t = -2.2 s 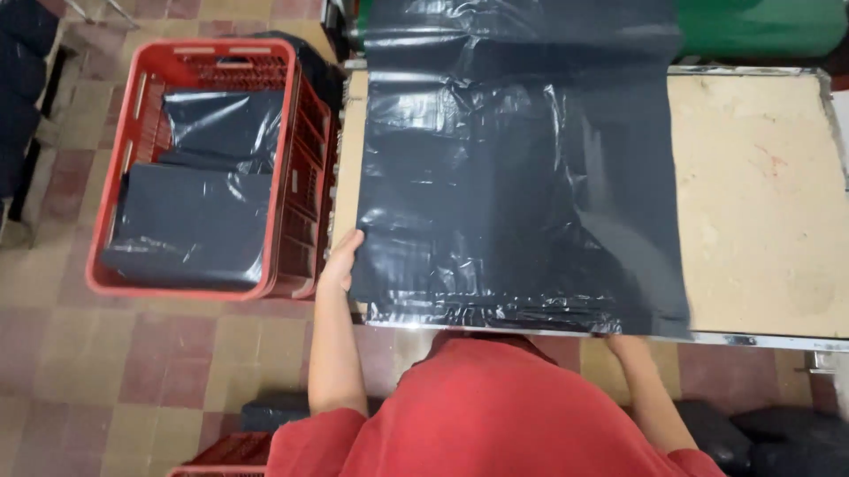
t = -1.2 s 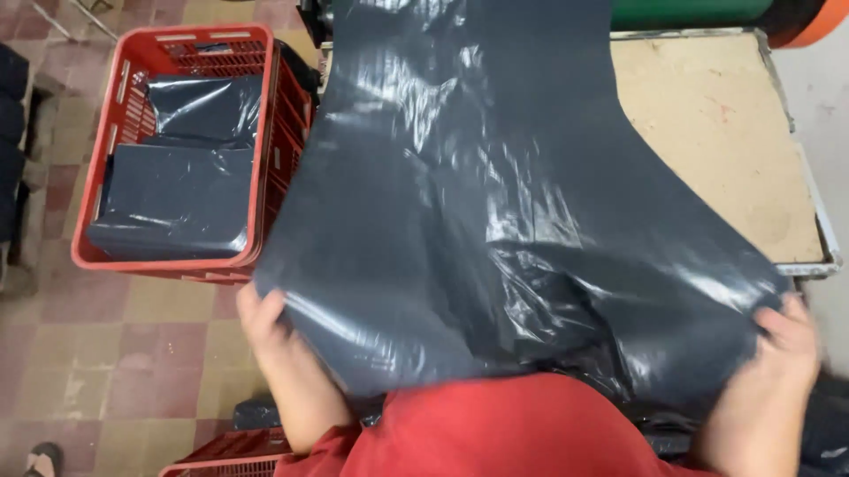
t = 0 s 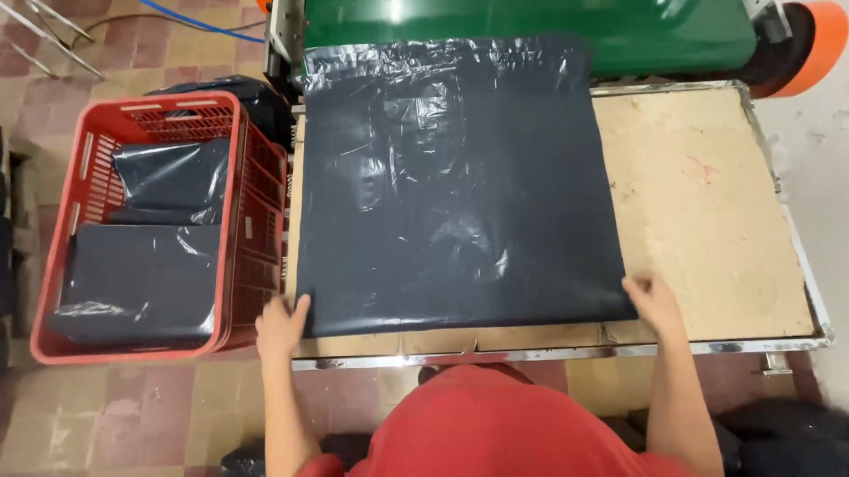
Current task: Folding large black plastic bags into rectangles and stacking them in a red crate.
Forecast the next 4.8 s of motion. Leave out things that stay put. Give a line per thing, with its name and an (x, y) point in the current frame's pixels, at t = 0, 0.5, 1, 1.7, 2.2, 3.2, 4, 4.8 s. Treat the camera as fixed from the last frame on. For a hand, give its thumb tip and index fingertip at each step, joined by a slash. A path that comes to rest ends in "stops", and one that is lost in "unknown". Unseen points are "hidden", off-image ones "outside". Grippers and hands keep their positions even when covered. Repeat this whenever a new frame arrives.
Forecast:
large black plastic bag: (458, 188) (460, 190) (466, 215) (461, 206) (472, 201) (483, 255) (503, 205) (487, 228)
left hand: (310, 294)/(285, 298) (304, 304)/(297, 312) (395, 281)/(384, 266) (478, 207)/(462, 183) (457, 175)/(451, 152) (304, 185)/(310, 170) (323, 209)/(325, 203) (473, 275)/(465, 245)
right hand: (618, 276)/(632, 273) (617, 294)/(626, 297) (561, 297)/(573, 281) (561, 118)/(591, 107) (581, 96)/(591, 94) (623, 164)/(608, 153) (639, 183)/(637, 175) (461, 265)/(462, 236)

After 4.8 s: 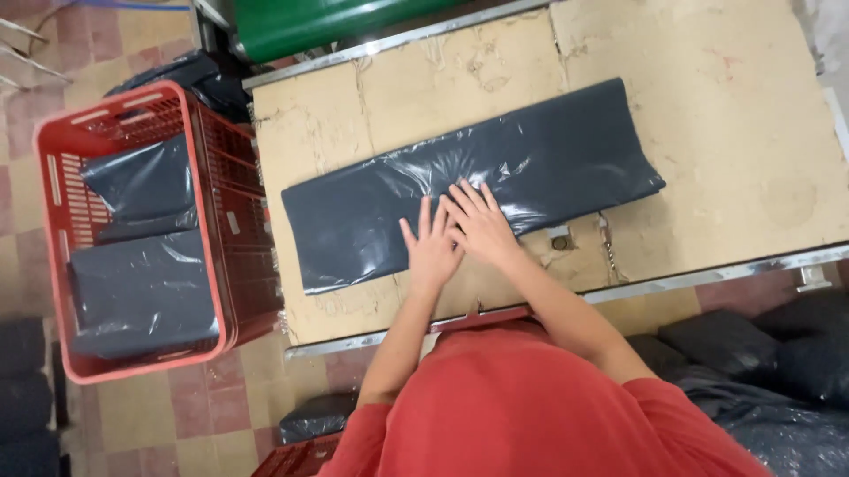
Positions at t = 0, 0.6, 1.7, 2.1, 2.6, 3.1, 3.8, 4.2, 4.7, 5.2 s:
large black plastic bag: (471, 183) (472, 180) (475, 253) (531, 204) (526, 210) (543, 212) (420, 234) (209, 351) outside (108, 184)
left hand: (463, 237)/(450, 207) (461, 182)/(452, 149) (454, 297)/(448, 293) (441, 222)/(449, 231) (451, 233)/(444, 243) (494, 171)/(479, 159) (349, 294)/(313, 272) (176, 403)/(125, 344) outside (64, 179)/(68, 173)
right hand: (451, 228)/(446, 196) (455, 162)/(453, 132) (445, 339)/(449, 319) (538, 280)/(534, 266) (560, 276)/(558, 277) (591, 265)/(611, 247) (490, 209)/(494, 182) (261, 330)/(280, 303) (286, 241)/(291, 230) (367, 239)/(368, 247)

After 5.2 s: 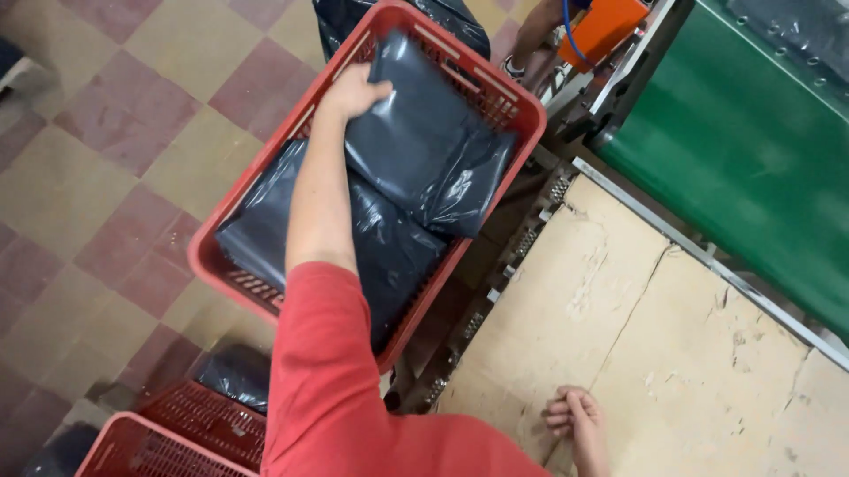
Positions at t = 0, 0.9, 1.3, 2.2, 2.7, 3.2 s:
left hand: (390, 89)/(393, 83) (365, 96)/(362, 67) (463, 196)/(471, 141) (387, 163)/(386, 113) (360, 173)/(363, 121) (366, 121)/(363, 114)
right hand: (570, 391)/(558, 393) (570, 390)/(559, 393) (569, 391)/(558, 395) (502, 302)/(501, 307) (415, 199)/(412, 135) (425, 192)/(427, 165)

